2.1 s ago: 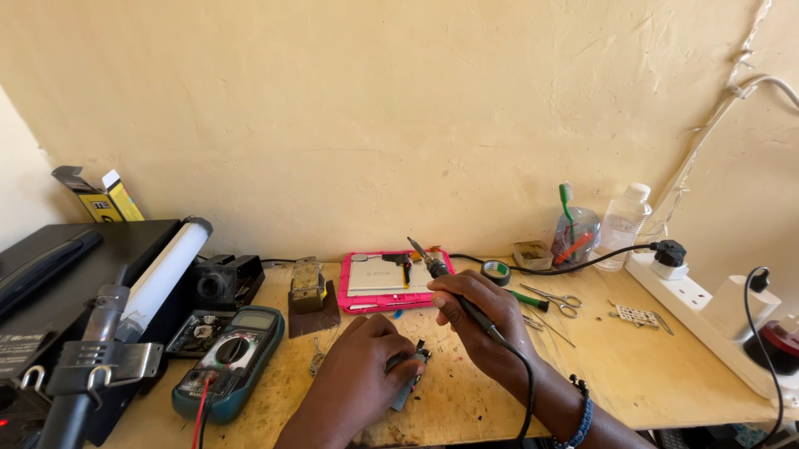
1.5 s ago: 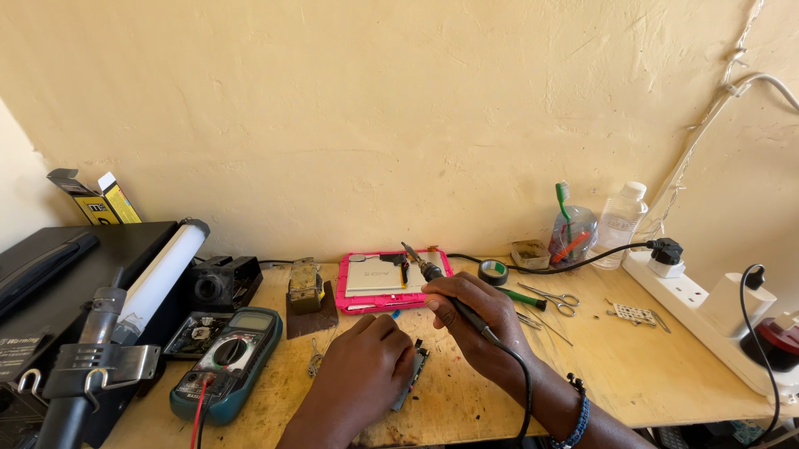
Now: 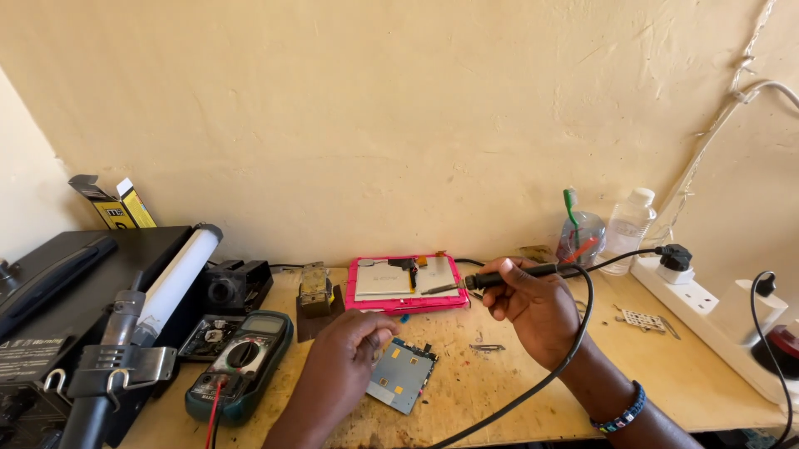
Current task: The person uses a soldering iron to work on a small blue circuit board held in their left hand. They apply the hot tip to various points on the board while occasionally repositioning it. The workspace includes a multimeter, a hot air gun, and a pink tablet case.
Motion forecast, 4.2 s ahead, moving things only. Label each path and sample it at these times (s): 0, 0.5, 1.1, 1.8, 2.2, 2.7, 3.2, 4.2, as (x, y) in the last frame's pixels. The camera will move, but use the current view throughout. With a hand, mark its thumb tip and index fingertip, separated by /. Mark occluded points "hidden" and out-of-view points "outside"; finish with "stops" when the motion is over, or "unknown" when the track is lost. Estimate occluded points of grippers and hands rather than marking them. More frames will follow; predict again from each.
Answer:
black soldering iron: (489, 279) (486, 302) (482, 304) (481, 292) (468, 280) (473, 299) (469, 302) (468, 304)
left hand: (379, 336)/(399, 328) (400, 348)/(402, 352) (406, 350)/(406, 352) (403, 348)/(408, 355) (404, 351)/(404, 359) (406, 353)/(404, 364) (409, 353)/(407, 359) (407, 351)/(407, 358)
right hand: (504, 264)/(487, 272) (485, 283)/(487, 299) (481, 285)/(483, 304) (486, 264)/(482, 283) (469, 273)/(476, 271) (475, 292)/(475, 298) (470, 293)/(476, 298) (467, 291)/(471, 299)

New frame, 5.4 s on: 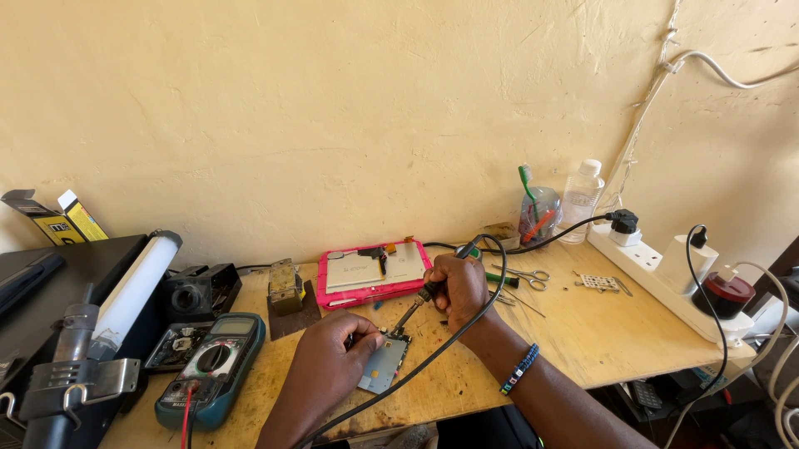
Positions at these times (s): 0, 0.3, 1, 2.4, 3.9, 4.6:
black soldering iron: (433, 287) (434, 286) (435, 287) (434, 287) (358, 292) (353, 287)
left hand: (379, 337)/(381, 341) (381, 338)/(381, 342) (383, 338)/(383, 341) (382, 335)/(385, 336) (305, 344)/(313, 338) (297, 333)/(299, 327)
right hand: (435, 275)/(436, 281) (434, 273)/(439, 280) (434, 275)/(438, 281) (435, 272)/(436, 280) (346, 306)/(343, 301) (351, 285)/(352, 281)

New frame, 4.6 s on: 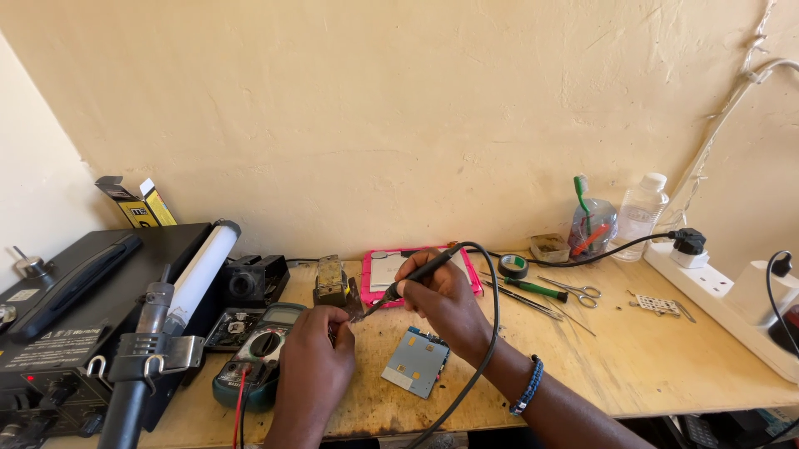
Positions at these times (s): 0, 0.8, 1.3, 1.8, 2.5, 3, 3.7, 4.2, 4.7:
black soldering iron: (402, 287) (394, 290) (477, 268) (484, 287) stops
small coil of solder wire: (335, 332) hidden hidden (399, 343) stops
left hand: (343, 328)/(344, 322) (334, 324)/(325, 301) (374, 323)/(379, 312) (416, 343)/(423, 345) (419, 341)/(426, 342) stops
right hand: (400, 285)/(402, 282) (385, 293)/(388, 301) (483, 266)/(485, 259) (486, 276)/(491, 283) stops

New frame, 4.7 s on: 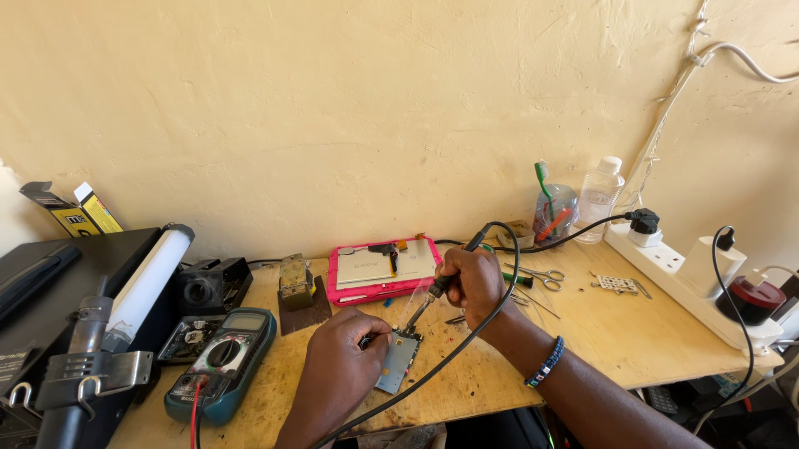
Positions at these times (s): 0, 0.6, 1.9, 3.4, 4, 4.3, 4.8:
small coil of solder wire: (367, 340) (370, 342) (360, 337) (371, 343) (371, 343) (371, 342) (335, 335)
left hand: (383, 336)/(392, 336) (387, 339)/(393, 335) (377, 328)/(385, 324) (387, 337)/(395, 333) (387, 336)/(395, 332) (387, 336)/(396, 333) (357, 325)/(361, 317)

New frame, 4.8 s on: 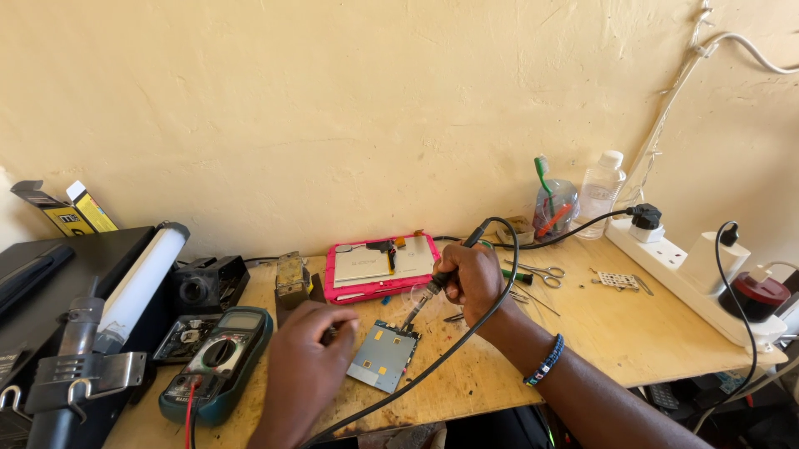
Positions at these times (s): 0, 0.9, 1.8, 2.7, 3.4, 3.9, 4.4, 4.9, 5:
black soldering iron: (444, 277) (434, 240) (410, 231) (398, 241) (396, 241) (400, 235) (407, 228) (396, 237) (396, 239)
small blue circuit board: (383, 357) (394, 349) (363, 280) (362, 283) (361, 284) (362, 277) (369, 269) (360, 282) (359, 282)
small coil of solder wire: (331, 334) (304, 343) (304, 343) (304, 343) (304, 343) hidden hidden hidden hidden
left hand: (354, 325)/(357, 316) (425, 364)/(367, 316) (372, 265)/(370, 255) (368, 267)/(375, 265) (370, 258)/(370, 278) (327, 257)/(324, 237) (345, 266)/(340, 249) (369, 265)/(359, 248) (372, 266)/(361, 249)
right hand: (444, 263)/(449, 273) (432, 252)/(445, 235) (389, 253)/(387, 242) (384, 255)/(377, 248) (382, 258)/(375, 249) (390, 248)/(376, 241) (397, 242)/(385, 234) (387, 253)/(377, 247) (384, 255)/(376, 248)

